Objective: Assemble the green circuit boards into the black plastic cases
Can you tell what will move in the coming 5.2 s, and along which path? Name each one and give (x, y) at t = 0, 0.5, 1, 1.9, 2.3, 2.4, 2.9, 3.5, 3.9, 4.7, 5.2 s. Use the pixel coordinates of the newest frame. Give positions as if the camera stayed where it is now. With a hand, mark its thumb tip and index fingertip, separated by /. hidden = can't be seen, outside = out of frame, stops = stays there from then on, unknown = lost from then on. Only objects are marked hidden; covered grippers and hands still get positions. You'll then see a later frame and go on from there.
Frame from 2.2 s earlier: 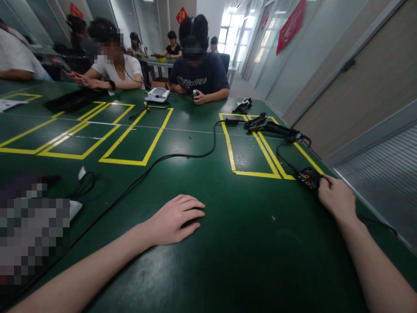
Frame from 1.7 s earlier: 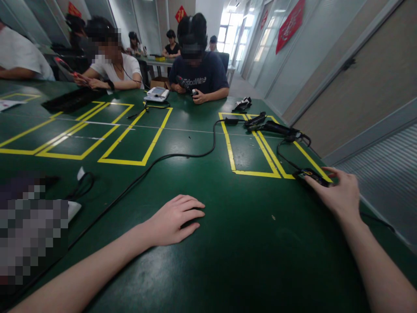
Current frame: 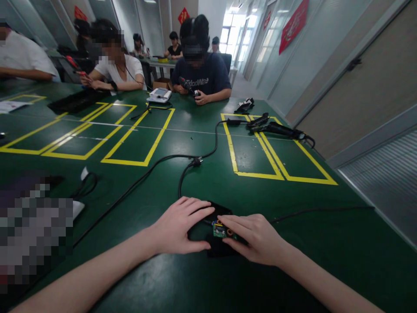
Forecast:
green circuit board with power cord: (223, 230) (215, 222) (216, 219) (214, 213) (218, 228) (219, 237) (214, 220) stops
black plastic case base: (221, 249) (213, 243) (214, 237) (218, 233) (218, 233) (218, 233) (215, 227) stops
black plastic case lid: (221, 210) (212, 204) (214, 203) (215, 198) (215, 198) (215, 198) (215, 198) (215, 198) (215, 198) (215, 198) (215, 203)
left hand: (210, 247)/(217, 212) (204, 241)/(203, 217) (202, 231)/(205, 213) (195, 211)/(198, 213) (205, 236)/(199, 223) (208, 250)/(200, 228) (200, 226)/(202, 214) (200, 217)/(199, 220) (200, 216)/(197, 224) (200, 214)/(202, 208) (199, 216)/(207, 209)
right hand: (226, 237)/(214, 221) (213, 231)/(207, 214) (215, 225)/(214, 213) (231, 215)/(229, 212) (234, 224)/(242, 231) (233, 228)/(244, 237) (229, 218)/(232, 223) (227, 219)/(228, 222) (225, 219)/(229, 225) (224, 212)/(232, 220) (227, 210)/(221, 202)

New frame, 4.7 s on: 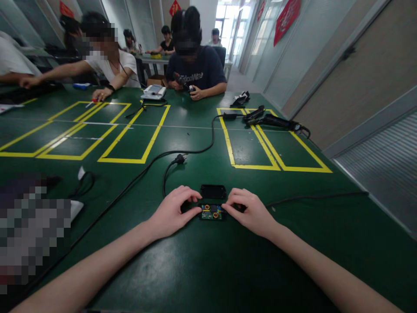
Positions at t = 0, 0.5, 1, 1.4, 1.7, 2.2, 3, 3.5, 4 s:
black plastic case base: (212, 218) (212, 219) (212, 219) (213, 220) (213, 219) (212, 217) (213, 216) (217, 221) (224, 220)
black plastic case lid: (213, 191) (213, 196) (213, 199) (213, 211) (212, 210) (212, 210) (213, 209) (217, 214) (224, 213)
left hand: (199, 207)/(201, 202) (198, 209)/(206, 203) (198, 209)/(206, 199) (201, 224)/(208, 211) (200, 221)/(204, 214) (207, 220)/(208, 211) (210, 218)/(212, 203) (209, 224)/(216, 208) (209, 218)/(217, 205)
right hand: (223, 204)/(231, 211) (226, 202)/(219, 195) (227, 202)/(218, 193) (223, 224)/(219, 216) (222, 222)/(219, 217) (217, 217)/(215, 213) (216, 217)/(210, 206) (224, 234)/(215, 213) (219, 230)/(216, 212)

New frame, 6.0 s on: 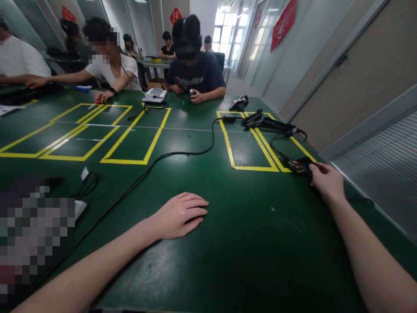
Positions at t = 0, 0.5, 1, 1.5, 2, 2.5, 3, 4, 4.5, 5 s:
green circuit board with power cord: (298, 165) (303, 162) (307, 161) (269, 187) (215, 223) (215, 212) (212, 212) (210, 211) (210, 206) (210, 206)
black plastic case base: (298, 171) (297, 170) (297, 170) (266, 196) (217, 238) (216, 237) (216, 237) (211, 225) stops
black plastic case lid: (304, 161) (289, 163) (289, 163) (263, 179) (215, 207) (213, 193) stops
left hand: (202, 219)/(208, 216) (202, 219)/(209, 216) (202, 219)/(208, 216) (202, 218)/(208, 216) (211, 233)/(210, 212) (209, 231)/(211, 200) (204, 218)/(204, 210) (200, 208)/(207, 208) (202, 209)/(206, 202) (194, 206)/(197, 202)

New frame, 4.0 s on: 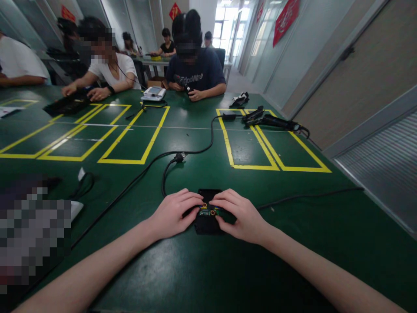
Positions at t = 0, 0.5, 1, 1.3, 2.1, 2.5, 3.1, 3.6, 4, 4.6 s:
green circuit board with power cord: (208, 211) (207, 207) (208, 206) (209, 203) (208, 212) stops
black plastic case base: (208, 226) (208, 223) (208, 223) (208, 223) (209, 219) stops
black plastic case lid: (210, 195) (210, 195) (210, 195) (210, 195) (210, 195) (210, 195) (210, 195) (206, 193) (208, 200) (210, 204)
left hand: (197, 208)/(204, 208) (200, 210)/(204, 202) (192, 206)/(195, 202) (191, 203)/(191, 204) (189, 212)/(186, 213) (191, 211)/(188, 216) (196, 207)/(196, 210) (195, 206)/(198, 196) (196, 206)/(201, 199) (195, 207)/(203, 192)
right hand: (219, 215)/(208, 207) (217, 211)/(206, 206) (227, 207)/(225, 207) (226, 202)/(223, 203) (223, 209)/(221, 211) (223, 205)/(224, 213) (222, 206)/(226, 214) (222, 201)/(215, 188) (221, 200)/(215, 199) (221, 199)/(216, 192)

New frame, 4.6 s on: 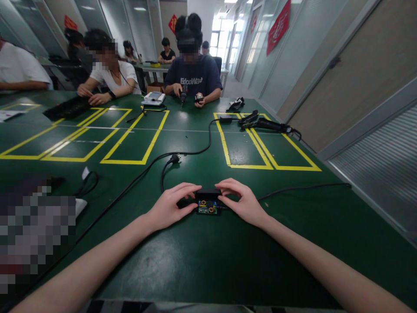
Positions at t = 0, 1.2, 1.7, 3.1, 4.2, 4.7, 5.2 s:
black plastic case lid: (208, 195) (206, 203) (209, 206) (205, 204) hidden hidden hidden
left hand: (194, 203)/(202, 189) (200, 212)/(204, 201) (207, 214)/(204, 209) (211, 215)/(200, 211) (201, 216)/(207, 211) stops
right hand: (219, 196)/(214, 190) (213, 214)/(204, 201) (211, 215)/(210, 207) (213, 215)/(206, 205) unknown

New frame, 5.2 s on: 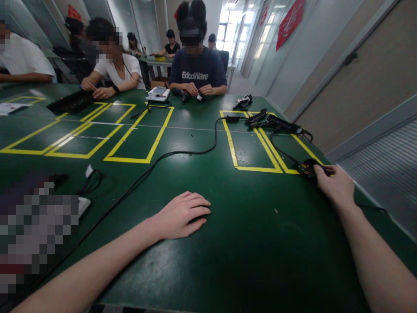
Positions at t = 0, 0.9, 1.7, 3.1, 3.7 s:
green circuit board with power cord: hidden (304, 169) (221, 229) (213, 215) (211, 209)
black plastic case base: hidden (297, 173) (217, 256) (213, 230) (211, 225)
black plastic case lid: hidden (290, 166) (218, 242) (214, 199) (208, 195)
left hand: (206, 220)/(211, 217) (205, 220)/(210, 217) (212, 242)/(210, 225) (204, 212)/(207, 211) (203, 219)/(202, 205)

